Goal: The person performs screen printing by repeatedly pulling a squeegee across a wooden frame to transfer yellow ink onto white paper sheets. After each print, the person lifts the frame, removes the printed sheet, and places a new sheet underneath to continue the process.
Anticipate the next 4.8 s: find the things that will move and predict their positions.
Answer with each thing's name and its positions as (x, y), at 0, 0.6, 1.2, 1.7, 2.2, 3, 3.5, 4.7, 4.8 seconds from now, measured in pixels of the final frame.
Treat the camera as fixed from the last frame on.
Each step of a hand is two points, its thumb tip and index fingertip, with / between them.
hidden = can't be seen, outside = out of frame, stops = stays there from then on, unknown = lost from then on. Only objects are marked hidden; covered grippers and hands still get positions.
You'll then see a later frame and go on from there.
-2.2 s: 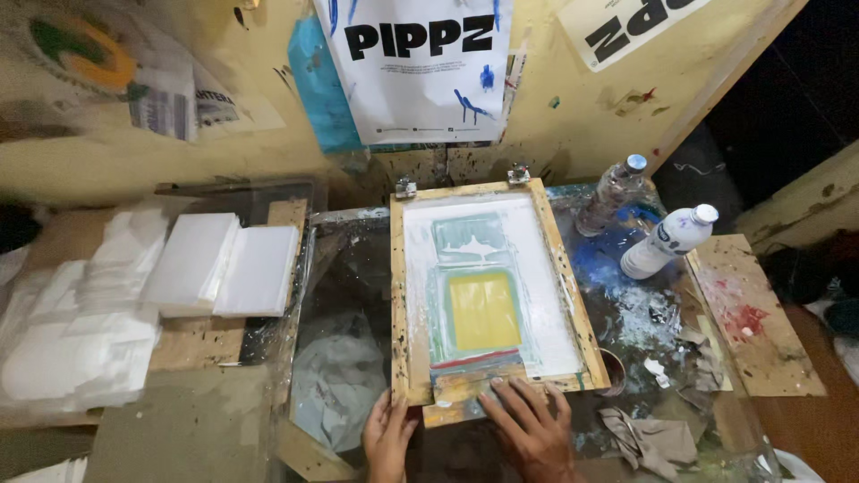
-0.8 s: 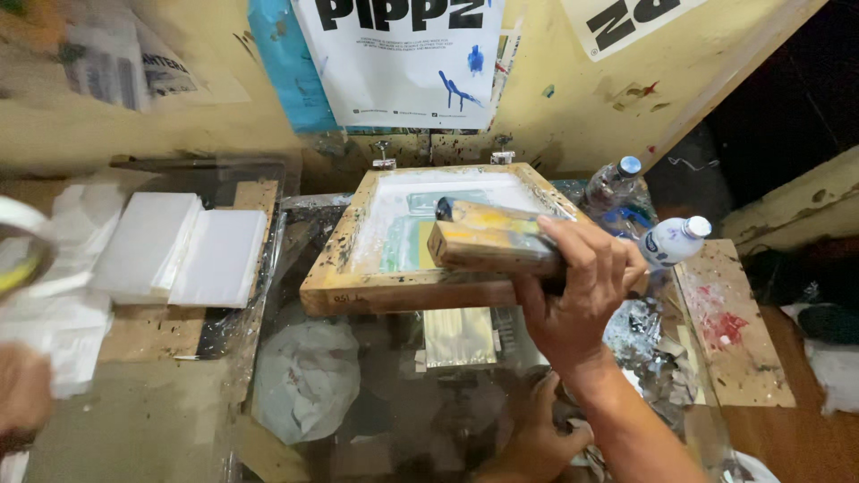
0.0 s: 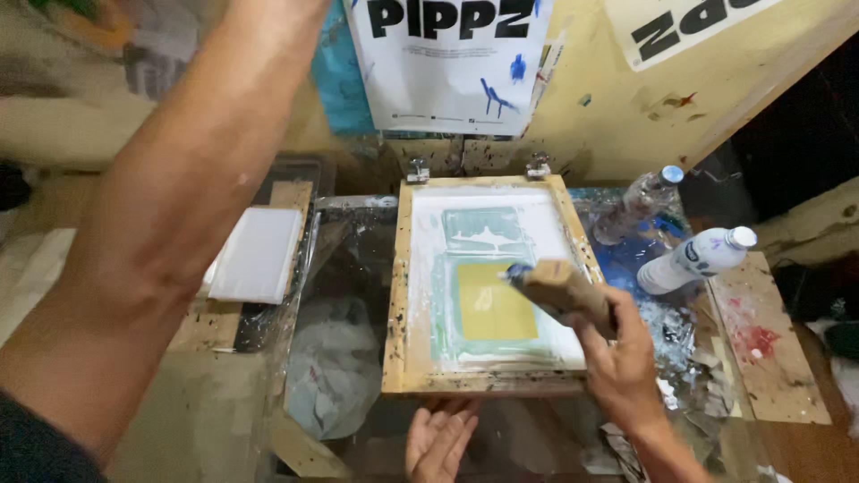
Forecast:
wooden screen printing frame: (494, 279) (488, 297) (494, 308) (493, 304) (496, 304) (485, 293) (486, 290) (487, 298) (487, 299)
wooden-handled squeegee: (561, 293) (528, 257) (552, 279) (519, 199) (476, 211) (496, 377) (485, 291) (475, 242) (474, 251)
left hand: (456, 407)/(452, 392) (260, 250)/(282, 245) (461, 460)/(444, 451) (456, 448)/(437, 441) (463, 453)/(452, 444) (458, 449)/(446, 462) (463, 448)/(449, 459) (455, 438)/(447, 454) (453, 438)/(450, 441)
right hand: (576, 327)/(583, 309) (532, 258)/(530, 255) (553, 282)/(501, 296) (534, 223)/(533, 199) (481, 220)/(477, 208) (516, 409)/(494, 370) (492, 304)/(484, 287) (483, 264)/(471, 236) (481, 273)/(473, 241)

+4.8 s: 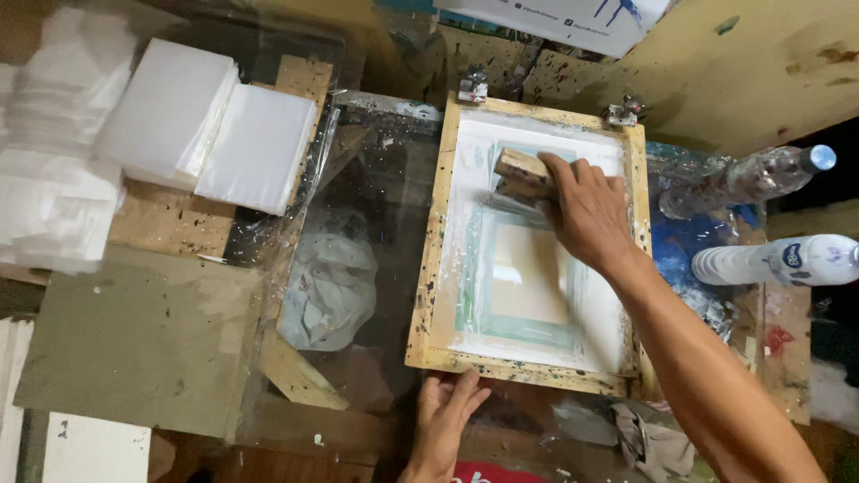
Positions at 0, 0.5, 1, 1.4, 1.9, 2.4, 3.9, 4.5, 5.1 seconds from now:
wooden screen printing frame: (537, 239) (534, 232) (534, 232) (534, 232) (534, 232) (534, 232) (650, 149) stops
wooden-handled squeegee: (544, 181) (529, 312) (526, 267) (534, 204) (525, 283) (521, 298) (788, 75) (797, 73) (791, 76)
left hand: (471, 381)/(464, 381) (465, 376)/(456, 381) (464, 376)/(455, 384) (464, 375)/(461, 377) (466, 377)/(465, 378) (468, 378)/(466, 382) (504, 225)/(492, 231) (499, 209)/(499, 222) (501, 215)/(503, 224)
right hand: (545, 210)/(545, 168) (554, 338)/(524, 292) (536, 288)/(524, 253) (537, 229)/(530, 196) (535, 303)/(522, 268) (541, 325)/(521, 288) (790, 137)/outside (801, 127)/outside (793, 136)/outside

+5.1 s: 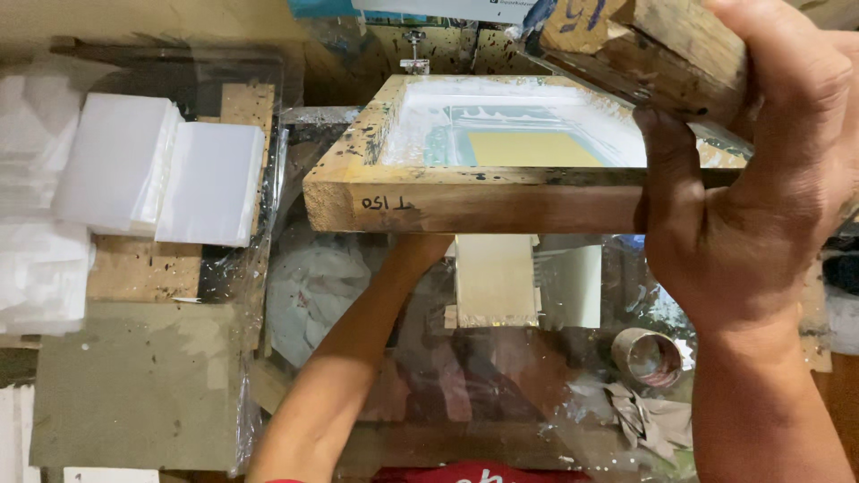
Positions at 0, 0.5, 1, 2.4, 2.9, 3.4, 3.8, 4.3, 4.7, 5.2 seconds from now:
wooden screen printing frame: (529, 148) (526, 147) (521, 146) hidden hidden (521, 114) (540, 156) stops
wooden-handled squeegee: (642, 56) (647, 58) (646, 62) hidden hidden (631, 39) (656, 84) (648, 87) (642, 95) (646, 107)
translucent white sheet: (495, 276) (494, 276) (494, 278) (152, 355) (56, 451) (21, 469) stops
left hand: (461, 214)/(465, 222) (453, 215)/(455, 228) (461, 212)/(461, 226) (161, 440)/(156, 441) outside (234, 430)/(210, 423) (486, 355)/(477, 296) (479, 333)/(482, 299) stops

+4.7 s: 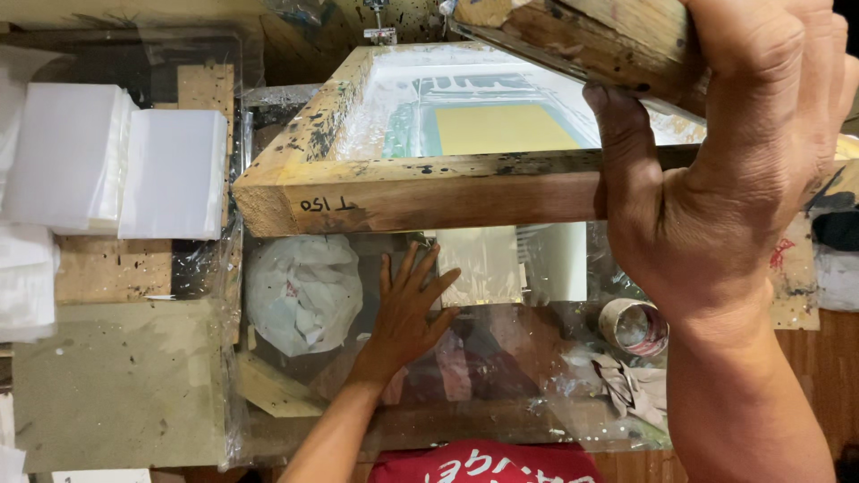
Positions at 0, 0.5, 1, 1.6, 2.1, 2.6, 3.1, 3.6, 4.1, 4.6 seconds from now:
wooden screen printing frame: (499, 127) (501, 129) (494, 174) (479, 208) (475, 206) stops
wooden-handled squeegee: (591, 43) (599, 58) (551, 258) (465, 139) (466, 249) (473, 309) (458, 204) (470, 290) (457, 176) (476, 296)
left hand: (459, 315)/(460, 281) (461, 315)/(460, 282) (463, 406)/(421, 340) (440, 387)/(425, 381) (443, 387)/(427, 396) (444, 384)/(432, 381) (441, 370)/(439, 365) (441, 367)/(442, 366) stops
right hand: (609, 79)/outside (614, 93)/(690, 5) (588, 269)/(608, 237) (474, 151)/(467, 130) (482, 259)/(468, 237) (482, 324)/(469, 287) (476, 220)/(458, 186) (494, 301)/(463, 269) (479, 199)/(453, 159) (491, 301)/(472, 279)

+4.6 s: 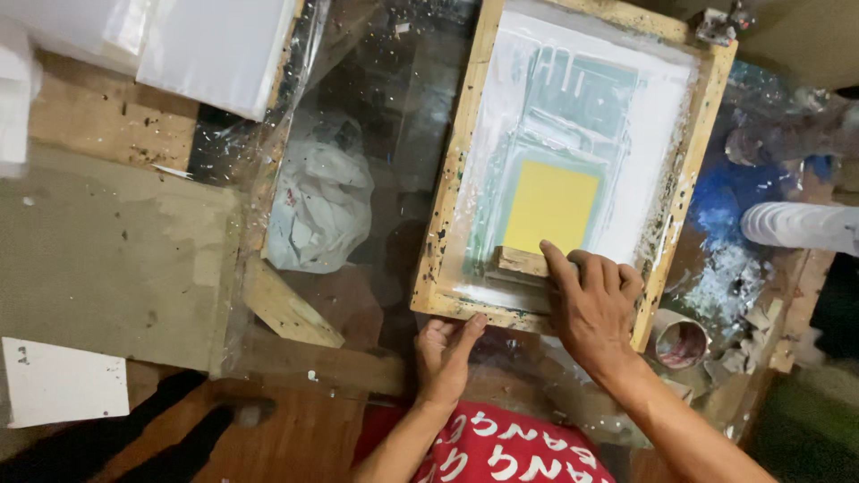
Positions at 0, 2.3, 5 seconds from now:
wooden screen printing frame: (577, 164) (819, 95) (689, 97)
wooden-handled squeegee: (548, 268) outside outside
translucent white sheet: hidden (549, 238) (117, 294)
left hand: (481, 326)/(475, 333) (504, 135)/(512, 132) (371, 318)/(350, 299)
right hand: (562, 279)/(551, 250) outside outside

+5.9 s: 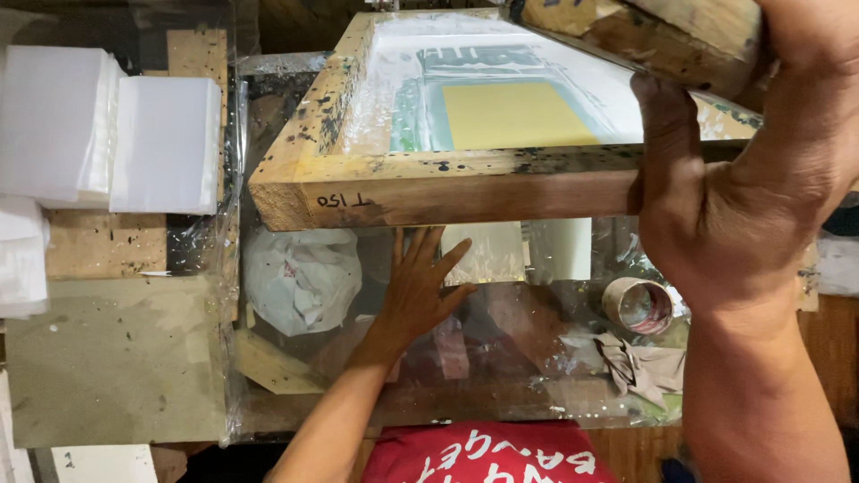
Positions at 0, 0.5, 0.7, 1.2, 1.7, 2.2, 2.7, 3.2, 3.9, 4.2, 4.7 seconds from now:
wooden screen printing frame: (513, 110) (506, 125) (508, 144) (490, 184) (492, 187) (484, 184) (481, 183) stops
wooden-handled squeegee: (644, 43) (623, 90) (599, 194) (494, 116) (462, 69) (483, 298) (482, 304) (467, 168) (474, 252) (470, 170) (482, 267)
left hand: (477, 291)/(470, 249) (473, 300)/(459, 262) (482, 345)/(456, 306) (454, 376)/(434, 355) (459, 373)/(444, 360) (453, 367)/(436, 366) (450, 362)/(442, 349) (447, 351)/(445, 349) (447, 346)/(441, 351) (449, 347)/(452, 354) (447, 345)/(444, 347)
right hand: (664, 75)/outside (655, 118)/(717, 52) (628, 223)/(667, 176) (507, 135)/(500, 109) (479, 90)/(465, 68) (495, 329)/(480, 278) (480, 320)/(479, 283) (485, 185)/(469, 154) (501, 260)/(471, 231) (484, 192)/(467, 152) (504, 280)/(478, 250)

